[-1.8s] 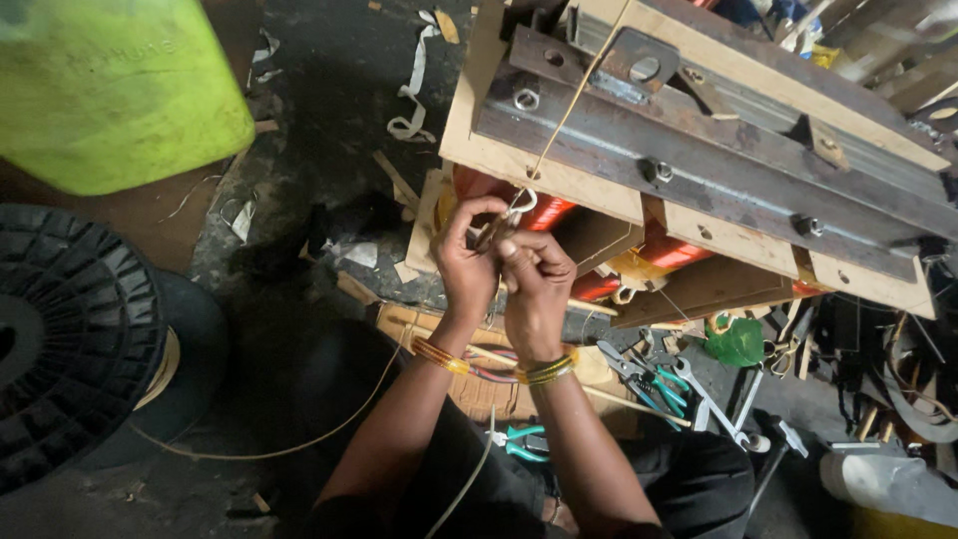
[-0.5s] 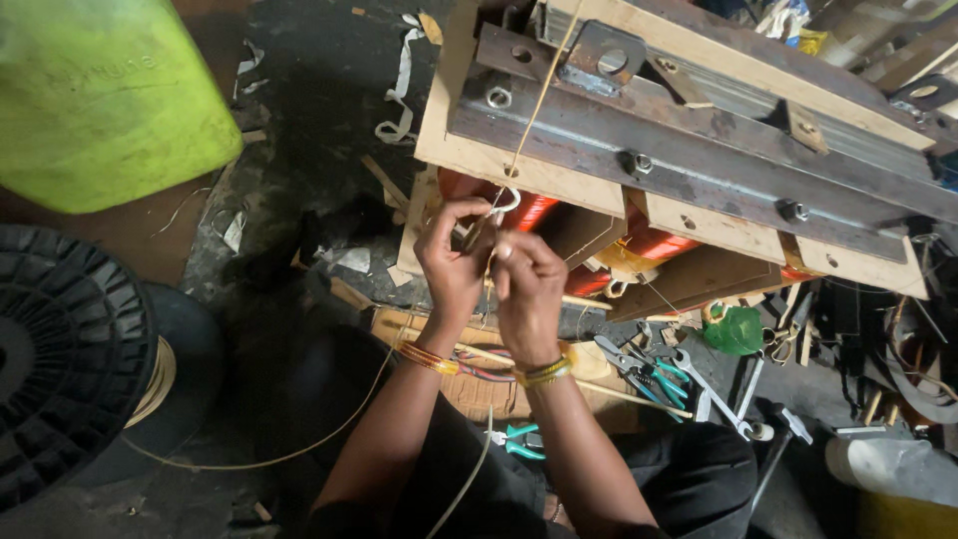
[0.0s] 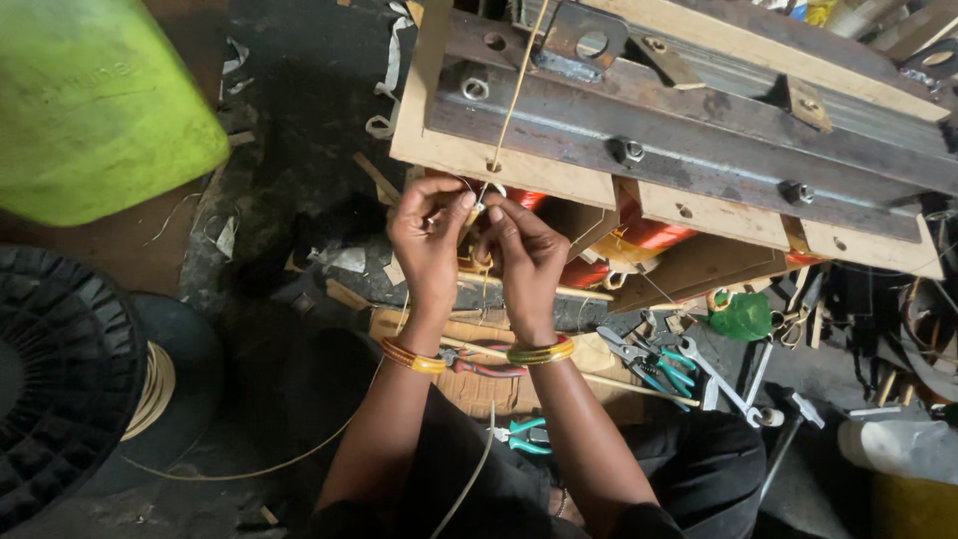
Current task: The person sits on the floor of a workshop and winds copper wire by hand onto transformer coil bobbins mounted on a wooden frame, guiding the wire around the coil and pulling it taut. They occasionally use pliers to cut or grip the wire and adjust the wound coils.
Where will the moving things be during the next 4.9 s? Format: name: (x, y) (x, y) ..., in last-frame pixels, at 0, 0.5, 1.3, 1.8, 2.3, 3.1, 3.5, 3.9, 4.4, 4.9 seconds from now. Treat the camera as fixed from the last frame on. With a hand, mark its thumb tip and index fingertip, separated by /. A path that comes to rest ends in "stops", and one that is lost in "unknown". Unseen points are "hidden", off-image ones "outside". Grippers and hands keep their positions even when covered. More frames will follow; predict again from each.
left hand: (469, 196)/(467, 189) (480, 213)/(478, 198) (480, 214)/(472, 199) (465, 208)/(470, 201) (476, 207)/(478, 196) (477, 214)/(476, 198) (478, 213)/(471, 206) (470, 194)/(474, 195) (480, 215)/(475, 202) (472, 217)/(471, 204)
right hand: (494, 212)/(484, 198) (508, 203)/(500, 203) (500, 205)/(492, 201) (497, 214)/(491, 199) (498, 211)/(486, 199) (501, 213)/(503, 203) (480, 225)/(477, 229) (490, 212)/(486, 197) (493, 206)/(488, 196) (475, 231)/(485, 223)

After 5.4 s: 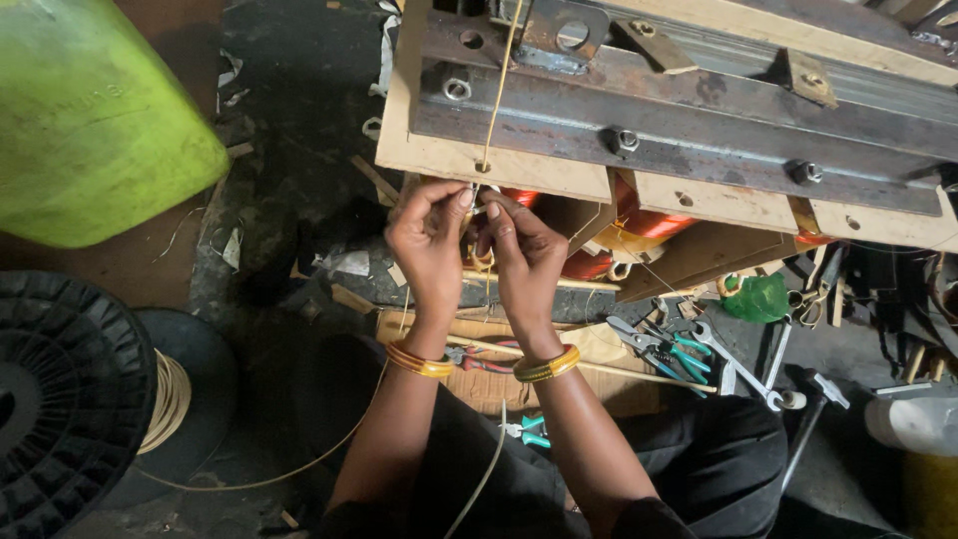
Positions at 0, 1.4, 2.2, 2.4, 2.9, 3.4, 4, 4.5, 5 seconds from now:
teal-handled long-nose pliers: (681, 349) (681, 349) (681, 349) (681, 349) (681, 349) (681, 349) (681, 349) (681, 349) (625, 361)
thin coil lead wire with yellow sleeve: (494, 118) (492, 118) (496, 114) (493, 116) (454, 109) (405, 111) hidden hidden hidden
left hand: (468, 193)/(466, 188) (468, 198)/(467, 189) (479, 207)/(466, 192) (486, 203)/(470, 200) (458, 192)/(463, 190) (444, 192)/(455, 202) (399, 220)/(383, 206) (378, 204)/(387, 212) (429, 196)/(437, 192)
right hand: (493, 209)/(484, 193) (494, 213)/(488, 195) (490, 230)/(499, 228) (514, 267)/(519, 265) (535, 426)/(538, 418) (594, 400)/(596, 392) (587, 408)/(587, 403) (635, 379)/(645, 364) (666, 348)/(671, 332)

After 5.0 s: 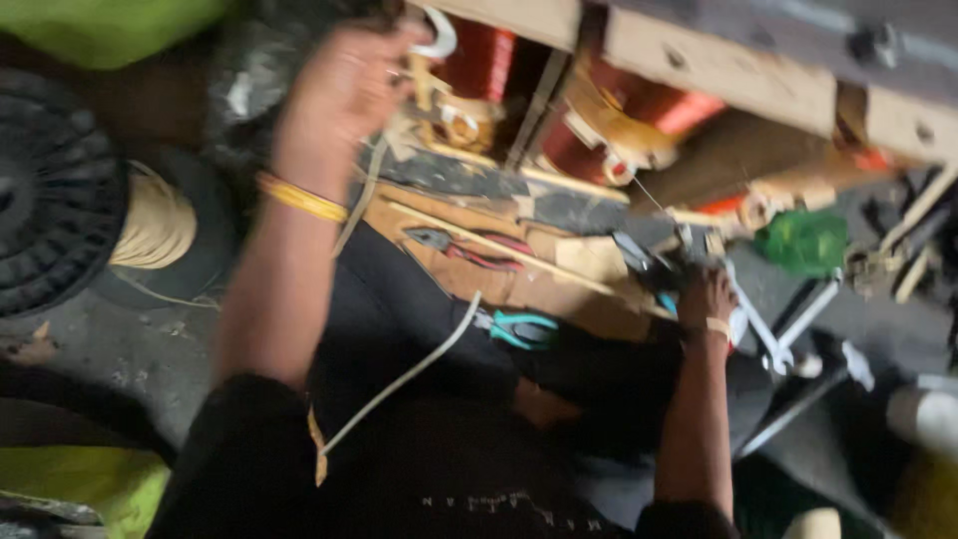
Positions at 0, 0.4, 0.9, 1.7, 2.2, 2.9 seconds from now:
teal-handled long-nose pliers: (608, 275) (499, 265) (338, 74) (513, 267) (593, 308) (529, 316)
long straight yellow insulating sleeve: (527, 260) (527, 260) (527, 260) (527, 260) (527, 260) (673, 293)
left hand: (398, 35)/(411, 32) (429, 57)/(439, 33) (425, 71)/(443, 57) (430, 196)/(431, 184) (474, 323)/(481, 315) (480, 255)/(510, 241)
right hand: (681, 279)/(693, 263) (512, 278)/(495, 262) (398, 100)/(373, 103) (505, 296)/(499, 275) (580, 324)/(600, 303) (686, 292)/(681, 278)

